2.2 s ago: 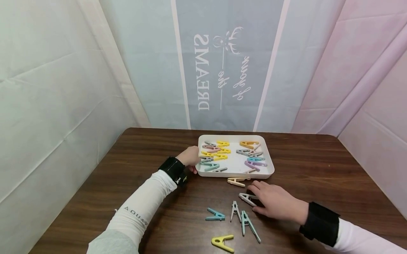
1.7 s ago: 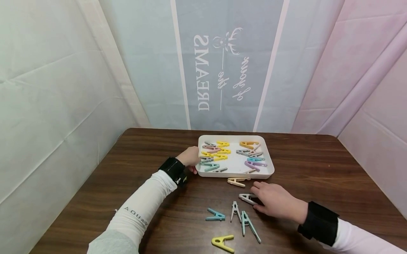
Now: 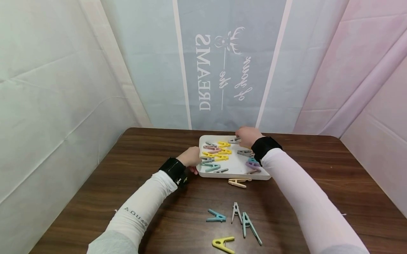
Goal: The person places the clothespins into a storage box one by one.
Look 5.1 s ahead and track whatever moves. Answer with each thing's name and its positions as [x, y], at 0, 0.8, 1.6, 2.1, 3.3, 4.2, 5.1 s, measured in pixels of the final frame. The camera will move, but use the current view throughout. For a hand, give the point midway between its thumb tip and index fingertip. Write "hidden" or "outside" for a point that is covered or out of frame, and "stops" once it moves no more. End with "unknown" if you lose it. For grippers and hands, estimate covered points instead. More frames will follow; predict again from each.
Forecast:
large mint green clothespin: [249, 225] [249, 225] [249, 225] [249, 225] [248, 219] [250, 217] [238, 159]
right hand: [243, 142] [243, 148] [239, 142] [240, 180] [254, 228] [260, 223] [245, 164]

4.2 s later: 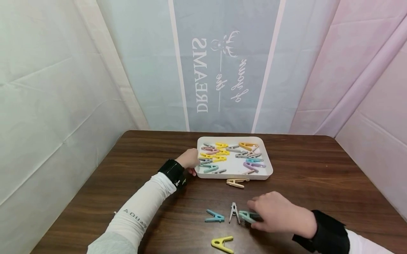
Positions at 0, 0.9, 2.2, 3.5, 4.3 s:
large mint green clothespin: [248, 217] [236, 159] [238, 169] stops
right hand: [258, 222] [242, 164] [246, 171] [238, 195] [240, 193]

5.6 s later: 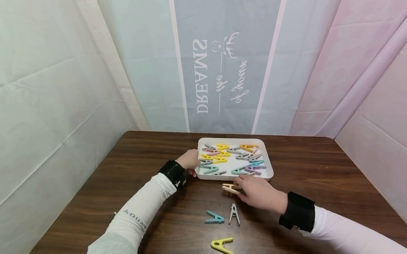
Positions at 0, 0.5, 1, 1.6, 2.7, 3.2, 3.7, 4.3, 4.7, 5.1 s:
peach clothespin: [231, 188] [232, 157] [235, 155] [236, 160] stops
right hand: [241, 193] [241, 161] [244, 158] [244, 162] [245, 162] [251, 161] [237, 189] [227, 210] [240, 213] [250, 216]

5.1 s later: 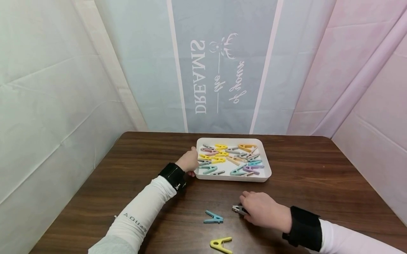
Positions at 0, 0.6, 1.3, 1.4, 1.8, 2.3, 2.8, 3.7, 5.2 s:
gray clothespin: [239, 210] [239, 199] [253, 166] [253, 166] [254, 170] [253, 175] stops
yellow clothespin: [220, 244] [220, 244] [220, 244] [220, 244] [220, 244] [220, 244] [220, 244] [220, 244] [224, 227]
right hand: [248, 216] [249, 205] [262, 175] [262, 175] [264, 175] [263, 174] [255, 162] [223, 246] [232, 230]

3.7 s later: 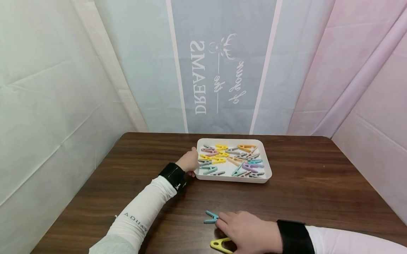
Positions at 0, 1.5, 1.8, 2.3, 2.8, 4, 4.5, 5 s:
yellow clothespin: [220, 245] [225, 227] [226, 188] [226, 163] [220, 164] stops
right hand: [223, 246] [233, 230] [235, 192] [234, 165] [230, 167] [216, 186] [211, 223] [212, 226]

